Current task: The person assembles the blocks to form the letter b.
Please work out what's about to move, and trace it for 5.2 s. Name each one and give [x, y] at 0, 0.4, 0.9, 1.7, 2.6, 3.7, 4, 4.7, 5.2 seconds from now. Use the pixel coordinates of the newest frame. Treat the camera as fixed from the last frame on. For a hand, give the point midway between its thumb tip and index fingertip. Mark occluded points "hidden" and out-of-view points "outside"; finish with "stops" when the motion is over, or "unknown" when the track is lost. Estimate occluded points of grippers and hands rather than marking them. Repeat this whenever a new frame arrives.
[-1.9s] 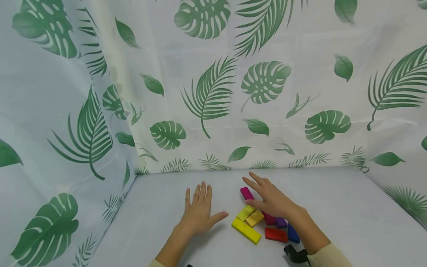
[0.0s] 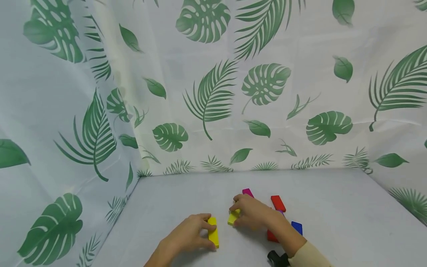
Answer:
yellow rectangular block: [213, 232] [214, 232] [220, 238] [223, 242] [224, 244] stops
yellow rectangular block: [235, 215] [231, 211] [229, 209] [226, 212] [225, 214] stops
left hand: [225, 237] [224, 236] [230, 240] [232, 245] [234, 247] [234, 251] stops
right hand: [237, 219] [236, 211] [235, 210] [232, 210] [231, 213] [230, 217] [230, 217] unknown

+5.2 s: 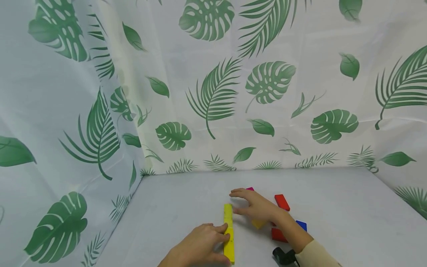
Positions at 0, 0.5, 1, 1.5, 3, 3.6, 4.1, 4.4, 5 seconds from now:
magenta rectangular block: [251, 189] [251, 189] [251, 197] [244, 196] [228, 195] [228, 197] stops
right hand: [238, 202] [253, 193] [256, 196] [248, 196] [235, 193] [235, 195] stops

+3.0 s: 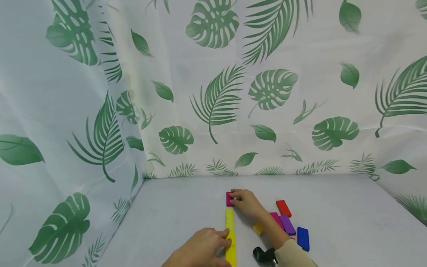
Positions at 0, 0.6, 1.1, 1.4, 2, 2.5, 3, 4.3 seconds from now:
right hand: [236, 198] [237, 199] [235, 200] [235, 201] [235, 201] [235, 202] [243, 202] [262, 219]

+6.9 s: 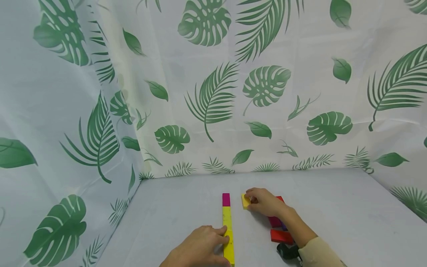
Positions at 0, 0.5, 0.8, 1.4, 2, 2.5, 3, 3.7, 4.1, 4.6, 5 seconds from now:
orange-yellow rectangular block: [246, 201] [244, 199] [242, 197] [239, 194] [236, 190] [234, 189] [232, 188] [228, 187] stops
right hand: [253, 202] [251, 200] [249, 198] [247, 194] [244, 190] [242, 188] [240, 186] [237, 186] stops

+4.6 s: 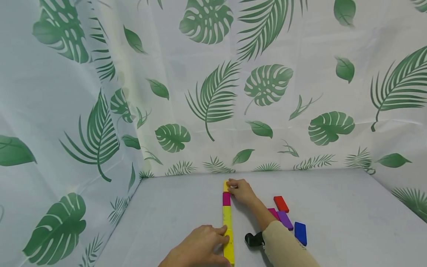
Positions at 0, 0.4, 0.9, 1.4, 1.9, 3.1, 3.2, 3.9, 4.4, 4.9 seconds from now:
right hand: [235, 186] [234, 186] [234, 187] [234, 187] [234, 187] [240, 193] [240, 195] [255, 207] [265, 207] [269, 217]

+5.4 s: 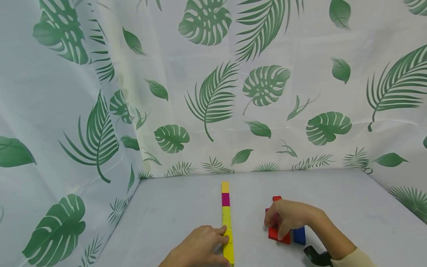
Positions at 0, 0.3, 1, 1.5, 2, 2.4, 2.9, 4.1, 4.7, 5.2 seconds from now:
red rectangular block: [279, 235] [279, 236] [271, 236] [261, 231] [252, 223] [249, 220] [245, 217] [241, 214] stops
right hand: [279, 232] [279, 234] [271, 234] [260, 231] [253, 223] [251, 221] [249, 217] [246, 212] stops

